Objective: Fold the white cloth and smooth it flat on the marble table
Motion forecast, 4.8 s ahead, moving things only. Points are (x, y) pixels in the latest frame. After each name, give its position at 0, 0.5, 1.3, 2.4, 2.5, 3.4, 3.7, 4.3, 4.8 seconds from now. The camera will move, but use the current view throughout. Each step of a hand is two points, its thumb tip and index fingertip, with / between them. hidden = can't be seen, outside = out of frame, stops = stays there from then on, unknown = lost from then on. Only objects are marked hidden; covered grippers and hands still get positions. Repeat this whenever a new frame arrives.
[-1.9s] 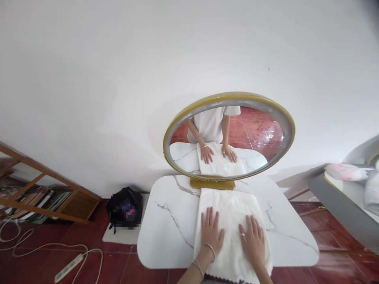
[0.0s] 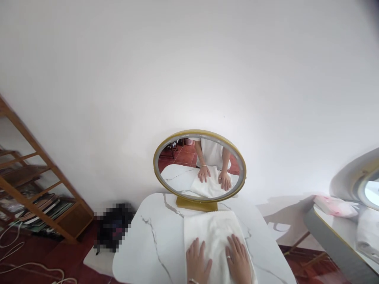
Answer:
white cloth: (217, 248) (229, 251) (232, 251) (234, 243) (233, 220) (227, 174) (219, 160) (218, 162) (213, 155)
left hand: (207, 258)/(204, 244) (201, 231)/(200, 220) (210, 232)/(212, 230) (189, 202)/(191, 204) (188, 187)/(191, 187) (244, 163)/(241, 160) (226, 144)/(226, 139) (234, 150)/(240, 148) (212, 138)/(216, 135)
right hand: (227, 250)/(228, 238) (247, 261)/(245, 248) (228, 237)/(220, 224) (267, 219)/(264, 222) (267, 199)/(262, 195) (243, 181)/(243, 175) (237, 162)/(242, 152) (242, 169)/(245, 162) (234, 152)/(233, 145)

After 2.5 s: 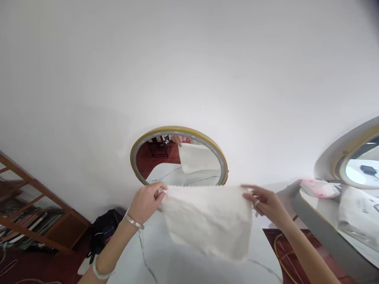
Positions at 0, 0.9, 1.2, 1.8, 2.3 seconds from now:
white cloth: (208, 221) (209, 170) (196, 157) (197, 159) (189, 152)
left hand: (162, 190)/(165, 190) (224, 157)/(221, 154) (201, 139)/(202, 134) (211, 145)/(217, 142) (185, 134)/(190, 130)
right hand: (244, 194)/(241, 189) (226, 176)/(226, 169) (216, 157)/(220, 145) (222, 163)/(225, 156) (211, 147)/(209, 140)

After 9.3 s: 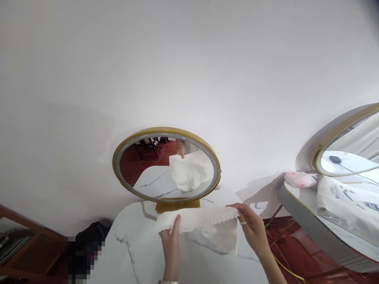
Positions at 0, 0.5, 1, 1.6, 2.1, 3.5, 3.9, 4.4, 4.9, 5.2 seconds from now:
white cloth: (201, 223) (200, 246) (197, 252) (193, 257) (192, 258) (217, 216) (230, 269) (228, 253) (225, 253) (221, 238)
left hand: (177, 215)/(173, 214) (177, 235)/(169, 255) (176, 240)/(164, 246) (213, 232)/(215, 229) (214, 232)/(214, 226) (171, 225)/(169, 217) (174, 257)/(173, 259) (198, 227)/(196, 215) (206, 217)/(200, 204) (205, 207)/(200, 198)
right hand: (237, 214)/(230, 208) (222, 223)/(220, 222) (221, 229)/(220, 228) (218, 236)/(217, 238) (217, 234)/(218, 239) (261, 196)/(261, 196) (301, 244)/(298, 240) (245, 217)/(246, 209) (224, 220)/(225, 210) (211, 215)/(206, 206)

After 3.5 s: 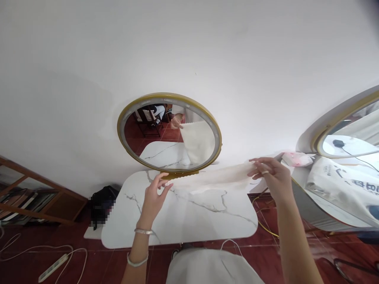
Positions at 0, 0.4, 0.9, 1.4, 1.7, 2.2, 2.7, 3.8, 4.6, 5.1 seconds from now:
white cloth: (213, 179) (220, 215) (219, 211) (217, 212) (214, 202) (215, 195) (222, 196) (220, 193) (218, 208) (185, 213)
left hand: (172, 184)/(170, 179) (174, 204)/(173, 207) (195, 191)/(194, 182) (203, 186)/(198, 176) (203, 178)/(198, 171) (208, 172)/(207, 173) (219, 176)/(217, 168) (222, 210)/(223, 195) (206, 191)/(202, 179) (176, 196)/(173, 186)
right hand: (256, 163)/(256, 164) (283, 201)/(281, 199) (238, 185)/(239, 180) (218, 189)/(220, 182) (208, 185)/(204, 177) (213, 173)/(212, 168) (225, 174)/(224, 167) (229, 198)/(232, 187) (221, 215)/(222, 200) (189, 216)/(190, 201)

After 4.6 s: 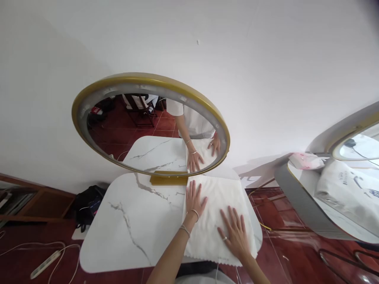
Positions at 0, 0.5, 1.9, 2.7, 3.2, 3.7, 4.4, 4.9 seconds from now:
white cloth: (218, 219) (180, 224) (142, 223) (134, 209) (126, 241) (154, 223) (133, 228) (189, 224)
left hand: (204, 197)/(200, 183) (170, 203)/(166, 191) (136, 208)/(134, 198) (130, 186)/(129, 178) (113, 229)/(111, 217) (144, 213)/(143, 201) (120, 244)/(111, 235) (177, 230)/(172, 217)
right hand: (220, 227)/(223, 211) (185, 228)/(186, 211) (147, 199)/(143, 188) (139, 184)/(142, 176) (117, 271)/(116, 243) (147, 229)/(148, 212) (128, 249)/(124, 229) (183, 235)/(185, 216)

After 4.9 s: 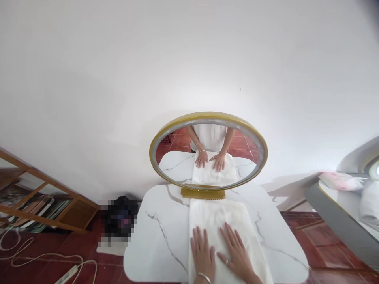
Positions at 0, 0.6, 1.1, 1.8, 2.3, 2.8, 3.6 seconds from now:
white cloth: (224, 239) (252, 240) (252, 240) (245, 244) (244, 244) (242, 219) (237, 160)
left hand: (210, 246)/(205, 230) (217, 210)/(210, 204) (224, 207)/(227, 205) (214, 210)/(217, 213) (205, 205)/(207, 209) (197, 197)/(200, 202) (264, 143)/(259, 138)
right hand: (219, 251)/(221, 229) (248, 255)/(250, 233) (234, 213)/(227, 203) (259, 222)/(263, 222) (277, 221)/(280, 226) (295, 214)/(288, 212) (259, 167)/(262, 160)

